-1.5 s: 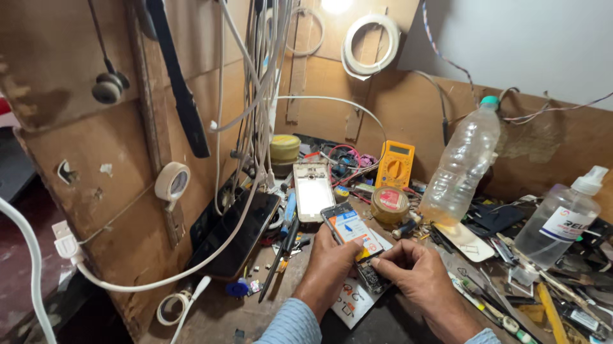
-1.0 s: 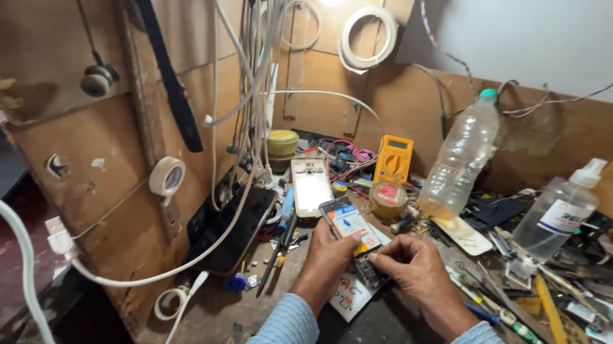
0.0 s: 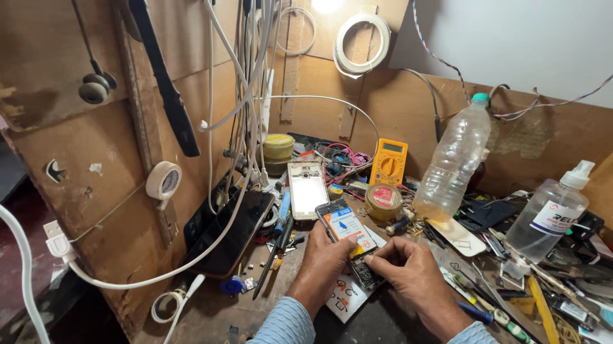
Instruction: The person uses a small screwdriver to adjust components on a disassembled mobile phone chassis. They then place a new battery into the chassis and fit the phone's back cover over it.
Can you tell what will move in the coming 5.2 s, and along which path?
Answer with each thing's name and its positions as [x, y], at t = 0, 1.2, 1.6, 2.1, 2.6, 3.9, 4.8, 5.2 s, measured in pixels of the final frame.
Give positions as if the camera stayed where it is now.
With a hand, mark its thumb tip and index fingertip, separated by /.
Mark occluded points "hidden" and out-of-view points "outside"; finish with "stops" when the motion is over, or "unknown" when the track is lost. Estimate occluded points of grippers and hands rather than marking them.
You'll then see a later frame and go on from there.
right hand: [369, 260]/[375, 266] [367, 260]/[375, 267] [369, 260]/[378, 267] [369, 259]/[377, 266] [368, 256]/[374, 261] [373, 293]/[375, 258] stops

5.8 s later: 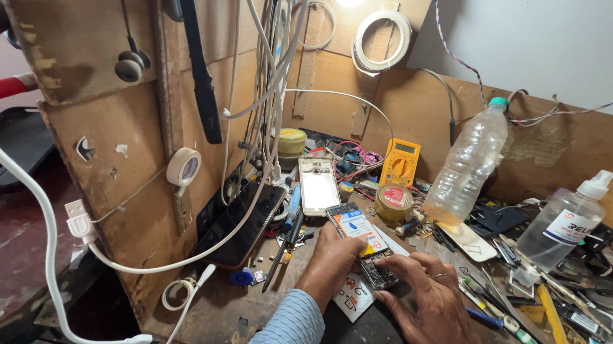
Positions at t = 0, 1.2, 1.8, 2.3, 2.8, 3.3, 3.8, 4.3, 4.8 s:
left hand: [364, 239]/[361, 228] [359, 242]/[357, 226] [360, 236]/[357, 224] [363, 235]/[365, 217] [364, 239]/[370, 232] [365, 239]/[361, 231] [365, 243]/[372, 235] [362, 240]/[359, 231] [367, 230]/[369, 220]
right hand: [379, 296]/[384, 259] [377, 295]/[384, 258] [375, 297]/[387, 256] [408, 269]/[411, 251] [411, 269]/[414, 250] [373, 299]/[379, 261] [370, 300]/[375, 266] [375, 299]/[387, 251] [379, 284]/[388, 239]

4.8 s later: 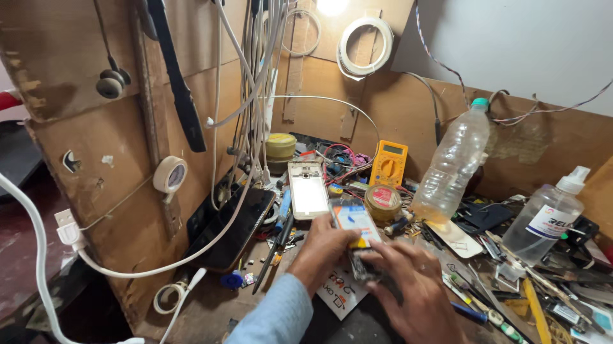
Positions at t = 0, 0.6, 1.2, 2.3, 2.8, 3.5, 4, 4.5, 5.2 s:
open phone chassis with battery: [360, 239] [354, 225] [354, 226] [353, 227] [353, 229] [352, 225] [352, 228] [354, 231] [356, 234]
left hand: [359, 231]/[361, 222] [351, 221]/[352, 210] [349, 220]/[350, 212] [351, 225]/[350, 214] [351, 225]/[349, 215] [350, 223]/[350, 215] [350, 225]/[351, 215] stops
right hand: [371, 284]/[378, 240] [363, 269]/[370, 230] [355, 271]/[361, 248] [358, 275]/[365, 241] [356, 274]/[359, 247] [355, 271]/[361, 239] [356, 273]/[363, 243] [355, 279]/[358, 248] [384, 267]/[402, 234]

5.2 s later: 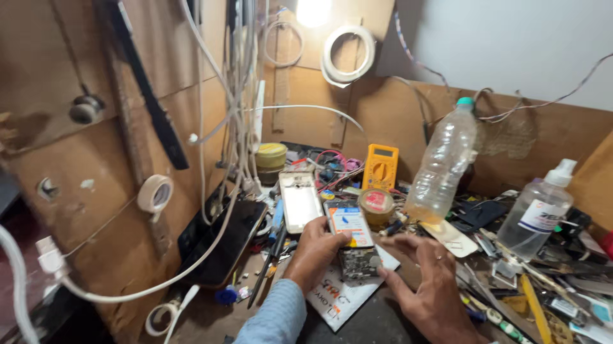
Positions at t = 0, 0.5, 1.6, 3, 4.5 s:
open phone chassis with battery: [353, 240] [353, 239] [352, 216] [346, 263] [345, 269]
left hand: [348, 234]/[346, 224] [349, 233]/[347, 224] [335, 206]/[340, 205] [325, 258]/[306, 249] [311, 229]/[301, 221]
right hand: [383, 272]/[399, 237] [374, 288]/[378, 253] [404, 253]/[412, 240] [410, 243]/[421, 235] [400, 248]/[410, 240]

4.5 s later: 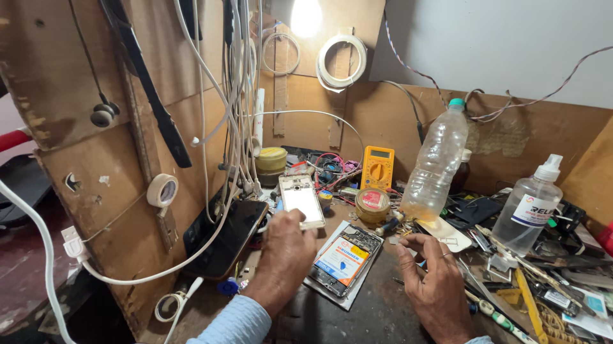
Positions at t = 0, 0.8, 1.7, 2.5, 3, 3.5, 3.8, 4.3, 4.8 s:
gold phone back cover with white inside: [301, 199] [301, 199] [305, 206] [300, 214] [354, 238] [378, 252] [386, 253] [407, 251] [406, 252]
left hand: [314, 230]/[304, 223] [293, 219]/[276, 199] [289, 207]/[277, 194] [274, 211]/[265, 199] [312, 231]/[313, 225] [341, 253]/[334, 246] [351, 252]/[340, 245] [346, 258]/[320, 236] [367, 267]/[325, 230]
right hand: [400, 248]/[410, 241] [402, 251]/[411, 243] [402, 249]/[413, 242] [399, 246]/[409, 239] [402, 226]/[377, 229] [415, 251]/[376, 241] [422, 247]/[383, 236] [436, 243]/[398, 238] [434, 244]/[395, 238]

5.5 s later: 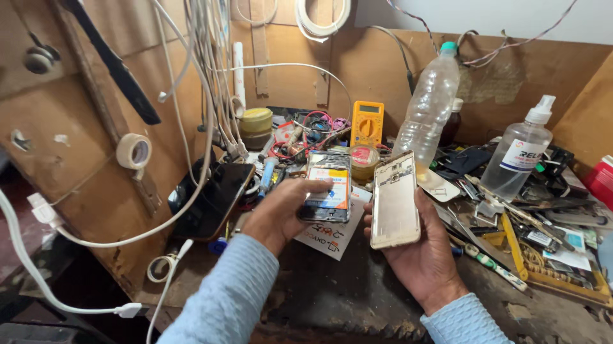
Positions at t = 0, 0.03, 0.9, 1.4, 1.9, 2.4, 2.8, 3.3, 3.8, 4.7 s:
open phone chassis with battery: [327, 186] [325, 186] [336, 209] [329, 203] [329, 205] hidden hidden hidden hidden hidden
gold phone back cover with white inside: [395, 201] [394, 201] [350, 193] [343, 196] [343, 194] [341, 195] [340, 196] [332, 203] [330, 206] [353, 225]
left hand: [331, 182]/[341, 182] [329, 181]/[340, 180] [324, 179]/[352, 176] [307, 180]/[340, 175] [309, 179]/[347, 175] [310, 179]/[348, 175] [310, 181]/[347, 176] [333, 195]/[342, 188] [336, 203]/[344, 196] [334, 190]/[338, 195]
right hand: [423, 191]/[385, 190] [421, 192]/[385, 190] [342, 198]/[355, 189] [335, 206]/[356, 186] [329, 204]/[353, 184] [327, 200]/[350, 185] [327, 205]/[352, 187] [348, 234]/[349, 207] [371, 244]/[342, 209] [362, 198]/[354, 205]

